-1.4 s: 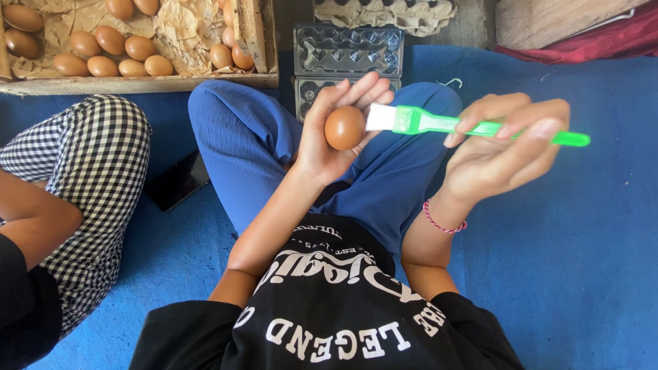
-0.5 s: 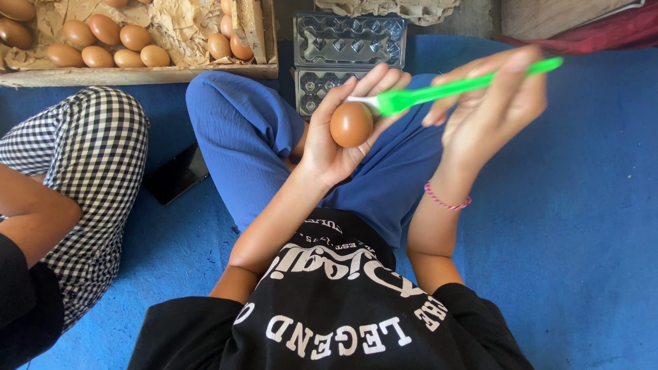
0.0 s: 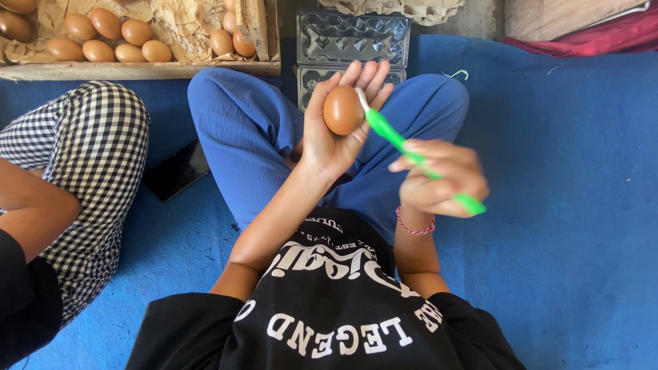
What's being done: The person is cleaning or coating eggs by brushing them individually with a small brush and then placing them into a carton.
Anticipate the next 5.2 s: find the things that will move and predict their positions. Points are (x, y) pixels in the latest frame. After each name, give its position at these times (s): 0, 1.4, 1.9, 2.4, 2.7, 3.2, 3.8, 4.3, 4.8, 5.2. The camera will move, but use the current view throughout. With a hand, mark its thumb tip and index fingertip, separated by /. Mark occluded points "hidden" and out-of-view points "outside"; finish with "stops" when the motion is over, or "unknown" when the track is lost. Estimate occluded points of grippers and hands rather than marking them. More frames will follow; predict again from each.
brown egg: (343, 110) (351, 132) (352, 139) (338, 124) (346, 115) (349, 90) (354, 99) (361, 115) (351, 117) (356, 114)
green brush with white bristles: (419, 158) (424, 124) (459, 86) (450, 118) (448, 131) (449, 137) (472, 148) (454, 143) (450, 141) (465, 158)
left hand: (333, 76)/(356, 66) (329, 76)/(374, 72) (348, 93)/(387, 83) (338, 83)/(359, 65) (331, 82)/(360, 77) (330, 84)/(364, 49) (354, 102)/(349, 78) (297, 109)/(357, 86) (282, 127)/(351, 89) (363, 134)/(362, 86)
right hand: (446, 183)/(444, 163) (471, 97)/(420, 124) (541, 37)/(478, 73) (542, 84)/(474, 111) (542, 105)/(476, 130) (545, 117)/(479, 136) (573, 156)/(506, 154) (513, 147)/(524, 142) (496, 118)/(467, 138) (500, 163)/(506, 166)

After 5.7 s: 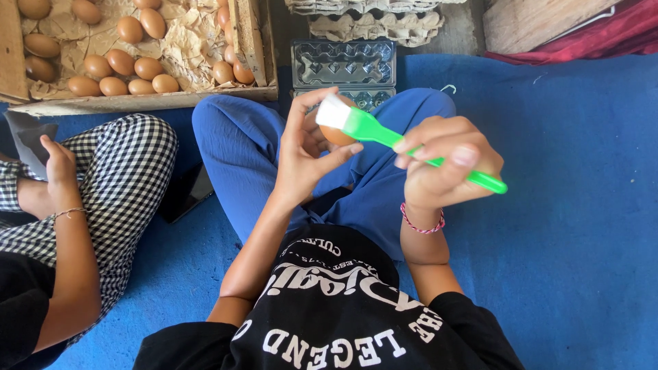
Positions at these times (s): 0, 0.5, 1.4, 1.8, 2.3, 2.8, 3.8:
brown egg: (338, 121) (334, 115) (345, 108) (346, 105) (352, 103) (355, 110) (360, 127)
green brush with white bristles: (411, 149) (448, 164) (438, 174) (435, 166) (406, 148) (447, 149) (444, 166)
left hand: (357, 155)/(332, 93) (358, 149)/(321, 82) (362, 131)/(338, 75) (363, 129)/(342, 74) (359, 133)/(347, 73) (373, 129)/(347, 77) (333, 101)/(378, 100)
right hand: (463, 143)/(428, 151) (544, 196)/(479, 164) (485, 160)/(443, 167) (490, 160)/(450, 167) (424, 158)/(413, 159) (526, 173)/(486, 159) (531, 178)/(475, 173)

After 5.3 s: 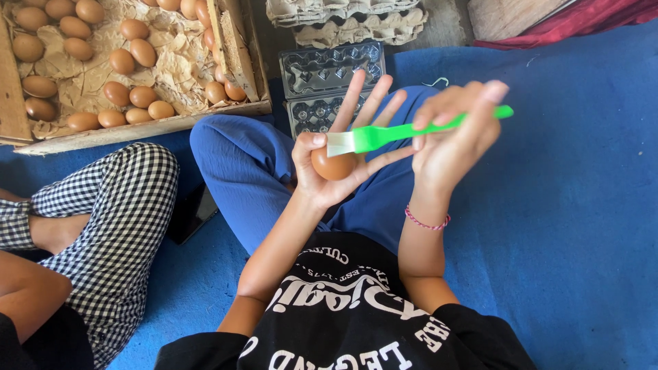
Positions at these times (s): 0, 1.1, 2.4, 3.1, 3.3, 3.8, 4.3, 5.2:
brown egg: (334, 160) (331, 141) (332, 128) (337, 139) (337, 133) (336, 135) (342, 134) (323, 144)
green brush with white bristles: (419, 127) (417, 146) (452, 148) (451, 136) (460, 139) (474, 120) (392, 132) (392, 134)
left hand: (321, 143)/(363, 70) (318, 112)/(331, 112) (320, 156)/(332, 98) (318, 131)/(340, 108) (338, 172)/(333, 101) (368, 170)/(344, 108) (370, 152)/(339, 104) (274, 99)/(333, 61)
right hand: (501, 94)/(447, 123) (480, 115)/(432, 146) (551, 135)/(490, 151) (552, 118)/(485, 136) (550, 112)/(492, 132) (597, 139)/(521, 132) (335, 145)/(339, 112) (336, 140)/(349, 116)

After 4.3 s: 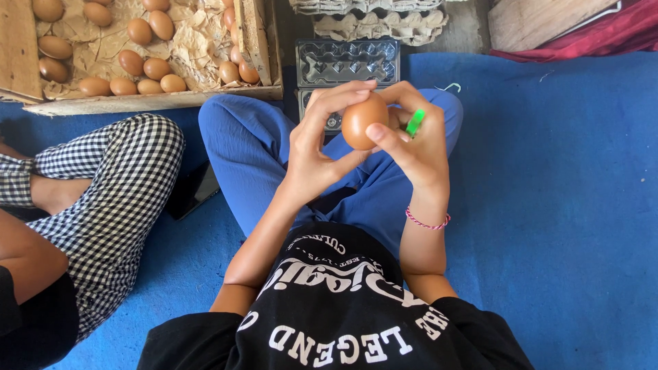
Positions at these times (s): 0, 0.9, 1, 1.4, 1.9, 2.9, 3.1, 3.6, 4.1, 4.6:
brown egg: (365, 120) (340, 131) (337, 131) (340, 128) (332, 128) (342, 130) (346, 129) (342, 127) (325, 123) (320, 121)
green brush with white bristles: (414, 123) (413, 127) (440, 128) (389, 168) (433, 139) (328, 74) (292, 104) (282, 80) (368, 87) (418, 136)
left hand: (389, 142)/(368, 89) (298, 81)/(360, 49) (301, 78)/(357, 50) (310, 82)/(359, 50) (303, 81)/(342, 49) (314, 86)/(343, 80) (315, 88)/(343, 76) (313, 89)/(355, 72) (285, 75)/(335, 44) (278, 80)/(320, 45)
right hand: (358, 130)/(362, 99) (356, 127)/(372, 104) (443, 103)/(409, 108) (462, 245)/(407, 215) (468, 179)/(423, 123) (274, 41)/(289, 43) (218, 93)/(301, 115) (204, 58)/(267, 87) (331, 83)/(351, 86) (459, 132)/(432, 139)

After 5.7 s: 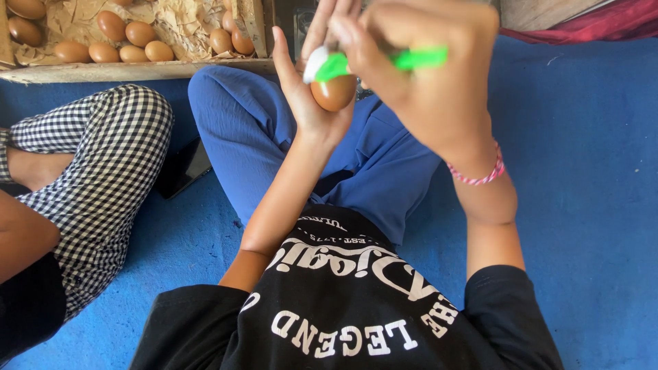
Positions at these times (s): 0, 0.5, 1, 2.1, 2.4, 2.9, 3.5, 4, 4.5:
brown egg: (333, 86) (331, 81) (322, 80) (336, 111) (330, 109) (329, 104) (339, 105) (335, 106) (327, 97)
green brush with white bristles: (375, 63) (367, 55) (358, 46) (492, 64) (468, 96) (428, 139) (382, 37) (322, 74) (443, 97)
left hand: (276, 41)/outside (312, 55)/(281, 16) (279, 39)/(332, 13) (313, 55)/(349, 16) (309, 54)/(348, 11) (301, 54)/(330, 5) (299, 54)/(354, 23) (289, 59)/(329, 48) (281, 45)/(339, 5)

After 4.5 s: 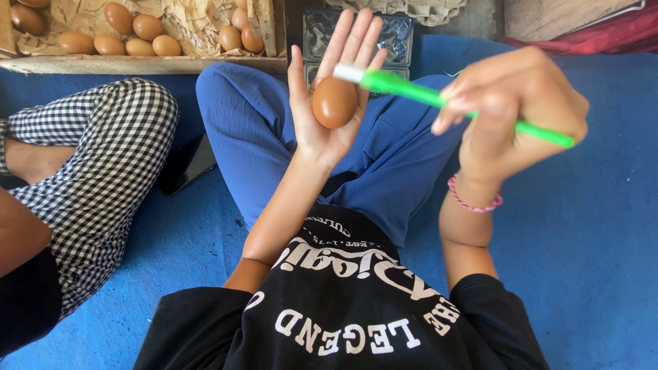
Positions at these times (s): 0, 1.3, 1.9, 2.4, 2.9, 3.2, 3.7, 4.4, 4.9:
brown egg: (334, 102) (327, 101) (339, 105) (343, 112) (333, 103) (331, 103) (331, 102) (336, 112) (341, 107)
green brush with white bristles: (452, 104) (420, 134) (435, 94) (421, 45) (451, 96) (433, 138) (455, 121) (387, 31) (400, 30)
left hand: (292, 49)/(349, 13) (294, 58)/(328, 19) (309, 55)/(348, 16) (311, 55)/(369, 20) (303, 57)/(345, 12) (301, 62)/(335, 18) (304, 59)/(339, 20) (277, 56)/(366, 28) (288, 49)/(375, 24)
right hand: (487, 73)/(460, 105) (488, 120)/(445, 135) (492, 78)/(452, 82) outside/(440, 27) (547, 64)/(470, 95) (503, 124)/(456, 144) (546, 111)/(487, 120) outside outside

